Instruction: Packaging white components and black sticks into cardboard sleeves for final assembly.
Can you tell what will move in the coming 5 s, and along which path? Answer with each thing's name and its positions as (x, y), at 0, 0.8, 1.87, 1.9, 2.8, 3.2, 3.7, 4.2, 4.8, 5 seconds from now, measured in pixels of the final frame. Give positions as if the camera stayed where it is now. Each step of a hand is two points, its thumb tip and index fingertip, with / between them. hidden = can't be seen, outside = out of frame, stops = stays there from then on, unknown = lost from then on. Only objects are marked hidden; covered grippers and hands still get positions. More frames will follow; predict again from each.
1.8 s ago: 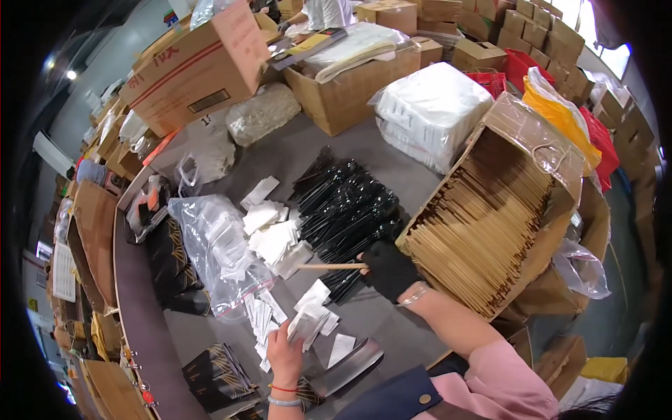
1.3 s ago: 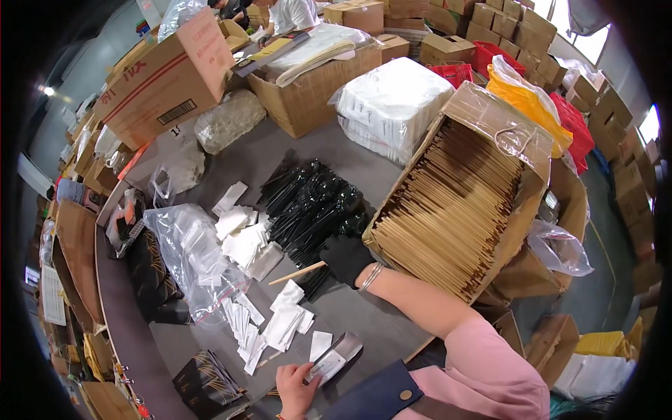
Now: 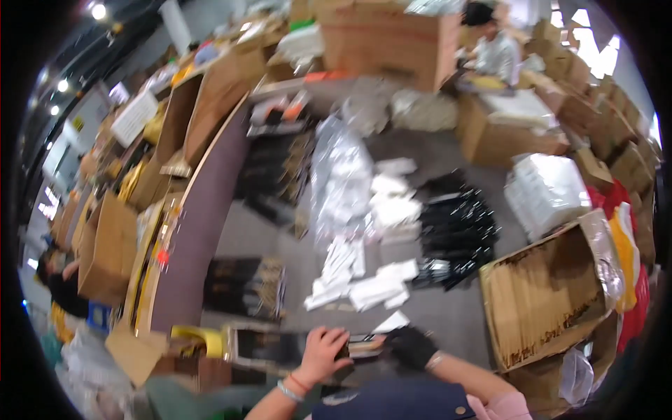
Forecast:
curved metal loading scoop: (370, 345) (373, 340) (379, 328) (380, 330) (374, 352) (380, 336) stops
pair of wooden chopsticks: hidden hidden hidden hidden hidden hidden hidden (515, 310) (422, 259) (424, 265)
white napkin and packet: hidden hidden hidden hidden hidden (326, 293) (338, 290) (390, 311) stops
black and gold sleeve: (286, 346) (288, 345) (243, 284) stops
black and gold sleeve: hidden hidden (269, 344) (269, 344) (273, 348) (283, 347) stops
left hand: (349, 362)/(347, 335) (342, 354)/(352, 342) (325, 339)/(304, 319) (325, 338)/(304, 319) (335, 339)/(313, 321) (322, 315)/(315, 299) (329, 301)/(324, 293) (380, 322)/(370, 320) (380, 321)/(378, 315) (378, 327)/(375, 319)
right hand: (384, 349)/(379, 345) (386, 352)/(388, 330) (380, 342)/(392, 318) (381, 343)/(392, 319) (365, 354)/(368, 329) (445, 319)/(455, 302) (537, 315)/(540, 308) (499, 313)/(498, 309) (448, 268)/(450, 262) (452, 267)/(455, 264)

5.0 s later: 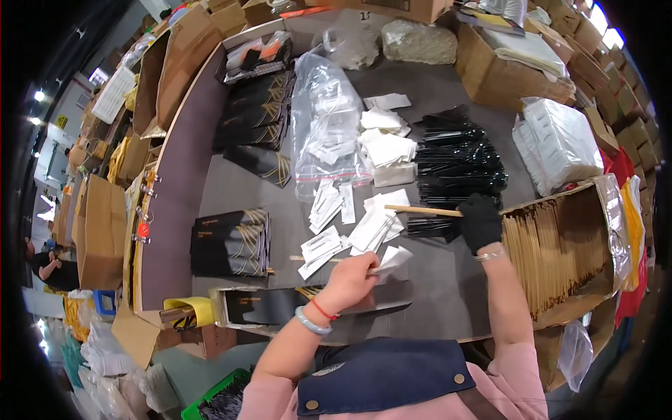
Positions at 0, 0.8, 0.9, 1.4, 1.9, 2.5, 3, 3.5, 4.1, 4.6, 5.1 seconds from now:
curved metal loading scoop: (383, 296) (383, 296) (383, 296) (383, 296) (389, 284) (359, 303) (371, 299) stops
pair of wooden chopsticks: (425, 211) (372, 296) (371, 299) hidden hidden hidden hidden hidden hidden hidden hidden
pair of wooden chopsticks: hidden hidden hidden hidden hidden hidden hidden hidden (427, 199) (430, 210) (402, 249)
white napkin and packet: (392, 261) (359, 303) (358, 306) hidden hidden hidden hidden hidden hidden hidden hidden
white napkin and packet: hidden hidden hidden hidden hidden (320, 247) (326, 243) (363, 236) (368, 229) (347, 236) (373, 297)
black and gold sleeve: (277, 306) (274, 307) (274, 307) (293, 304) (230, 230) stops
left hand: (374, 281)/(372, 272) (334, 326)/(332, 300) (332, 321)/(324, 292) (356, 310)/(362, 282) (286, 274)/(287, 265) (335, 303)/(303, 275) (315, 251)/(310, 245) (361, 243)/(351, 233) (355, 239)/(354, 230) (339, 247)/(333, 237) (359, 306)/(361, 289)
right hand: (457, 215)/(460, 212) (409, 297)/(402, 285) (408, 299)/(399, 288) (368, 313)/(371, 297) (411, 301)/(419, 271) (371, 316)/(372, 287) (523, 270)/(531, 264) (535, 279)/(538, 277) (450, 213)/(453, 207) (461, 215)/(461, 212) (424, 257)/(429, 252)

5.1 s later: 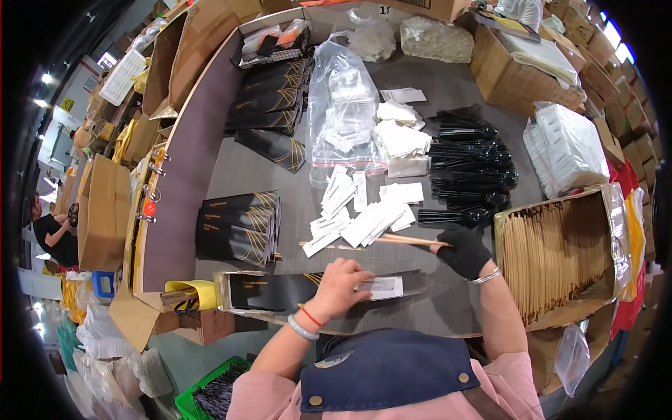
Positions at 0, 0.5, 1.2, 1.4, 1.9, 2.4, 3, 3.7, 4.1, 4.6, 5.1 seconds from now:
curved metal loading scoop: (399, 283) (399, 283) (399, 283) (399, 283) (399, 283) (394, 277) (361, 289) (394, 288) stops
pair of wooden chopsticks: (414, 240) (373, 272) (390, 294) (376, 294) hidden hidden hidden hidden hidden hidden hidden
pair of wooden chopsticks: hidden hidden hidden hidden hidden hidden hidden hidden hidden (431, 216) (409, 211)
black plastic spoon: (420, 248) (376, 279) (382, 286) (371, 285) hidden hidden hidden hidden hidden hidden hidden
white napkin and packet: (381, 288) (379, 298) (365, 297) (363, 298) hidden hidden hidden hidden hidden hidden hidden
white napkin and packet: hidden hidden hidden hidden hidden hidden hidden (323, 229) (359, 223) (358, 236) (374, 286)
black and gold sleeve: (281, 292) (281, 292) (281, 293) (281, 293) (301, 290) (239, 216) stops
black and gold sleeve: hidden hidden hidden hidden hidden (296, 293) (282, 291) (292, 295) stops
left hand: (366, 295)/(370, 279) (360, 319)/(364, 294) (344, 314)/(343, 285) (349, 311)/(346, 279) (369, 293)/(380, 274) (311, 267)/(303, 250) (345, 289)/(317, 260) (308, 244)/(307, 243) (357, 240)/(350, 225) (355, 254)/(353, 233) (355, 302)/(361, 287)
right hand: (434, 249)/(440, 246) (399, 282)/(400, 271) (418, 296)/(409, 285) (401, 298)/(389, 285) (378, 303)/(384, 281) (415, 298)/(426, 268) (369, 306)/(370, 278) (533, 279)/(540, 275) (546, 280)/(554, 273) (453, 249)/(456, 242) (446, 214)/(445, 214)

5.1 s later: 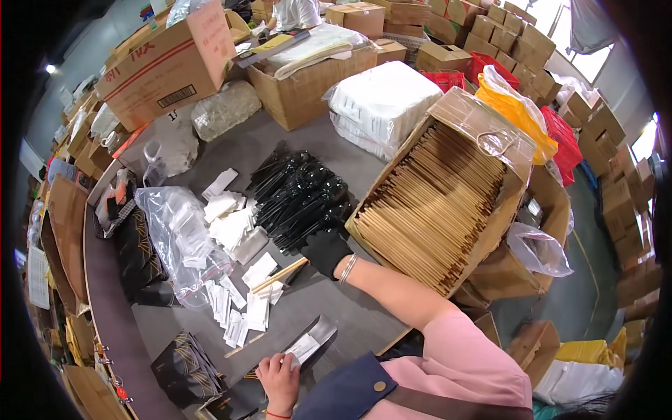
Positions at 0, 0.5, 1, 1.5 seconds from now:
pair of wooden chopsticks: (280, 275) (291, 358) (311, 348) hidden
black plastic spoon: (295, 274) (294, 347) (303, 342) hidden
left hand: (298, 370)/(291, 358) (311, 379)/(300, 360) (294, 384)/(270, 365) (303, 366)/(283, 343)
right hand: (311, 255)/(311, 254) (313, 338)/(314, 329) (335, 329)/(319, 324) (309, 362)/(306, 349)

